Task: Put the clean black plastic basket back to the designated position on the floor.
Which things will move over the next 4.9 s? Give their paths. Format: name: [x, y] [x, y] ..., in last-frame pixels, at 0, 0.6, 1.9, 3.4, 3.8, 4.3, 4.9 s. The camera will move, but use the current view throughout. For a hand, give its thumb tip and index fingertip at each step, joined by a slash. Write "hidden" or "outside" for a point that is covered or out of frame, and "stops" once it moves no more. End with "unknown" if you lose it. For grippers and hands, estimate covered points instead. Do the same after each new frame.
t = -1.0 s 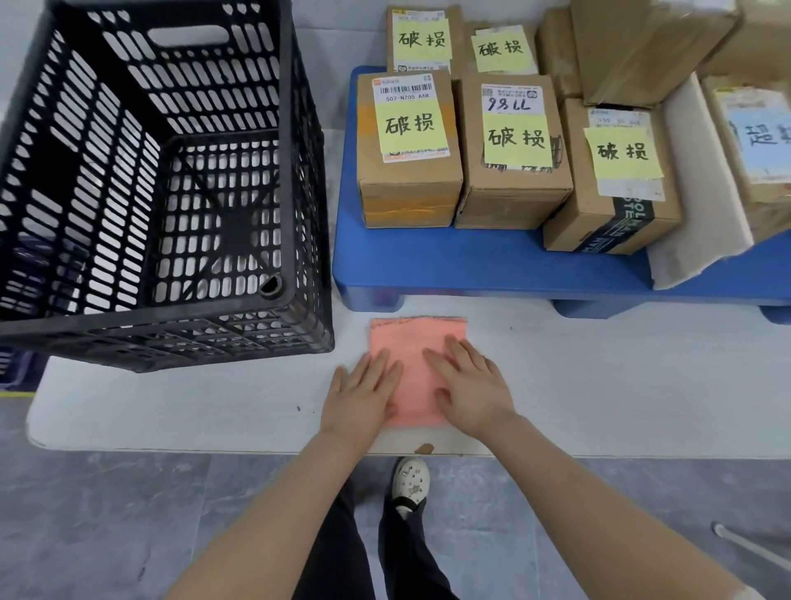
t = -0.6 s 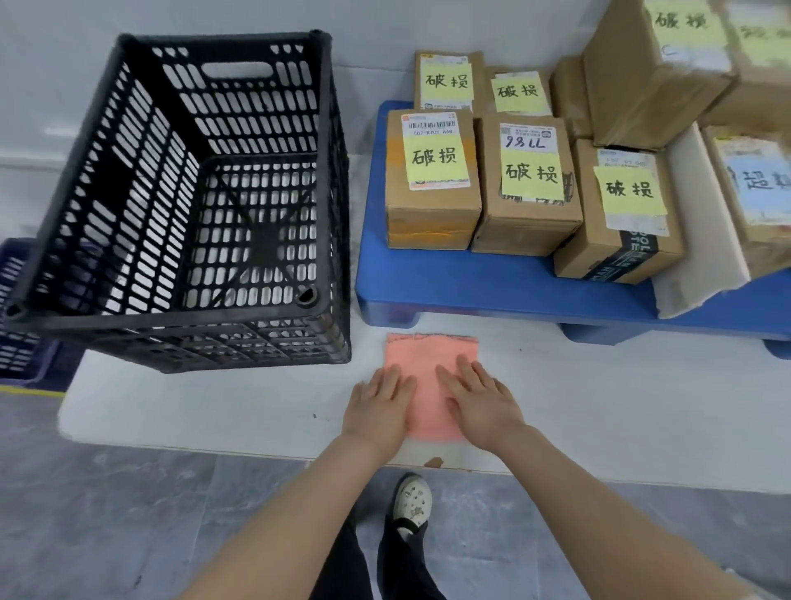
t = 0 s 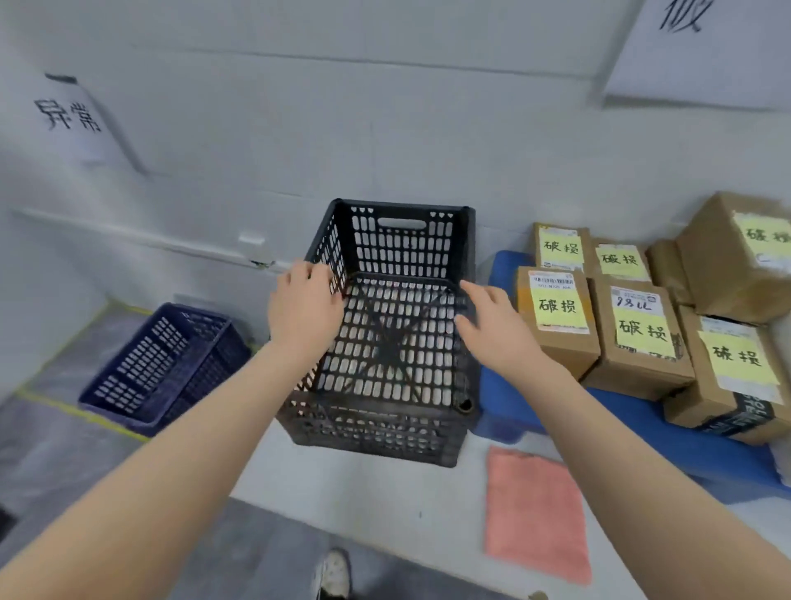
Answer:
black plastic basket: [389, 324] [377, 318] [81, 244] [87, 309] [125, 324] [128, 331] [121, 328]
left hand: [335, 290]/[328, 272] [294, 338]/[294, 283] outside [24, 320]/[39, 292] [68, 336]/[80, 309] [62, 352]/[84, 321] [67, 347]/[76, 326]
right hand: [458, 310]/[463, 275] [465, 346]/[470, 299] [169, 269]/[175, 225] [125, 331]/[137, 304] [158, 350]/[165, 324] [148, 360]/[160, 334] [138, 356]/[143, 325]

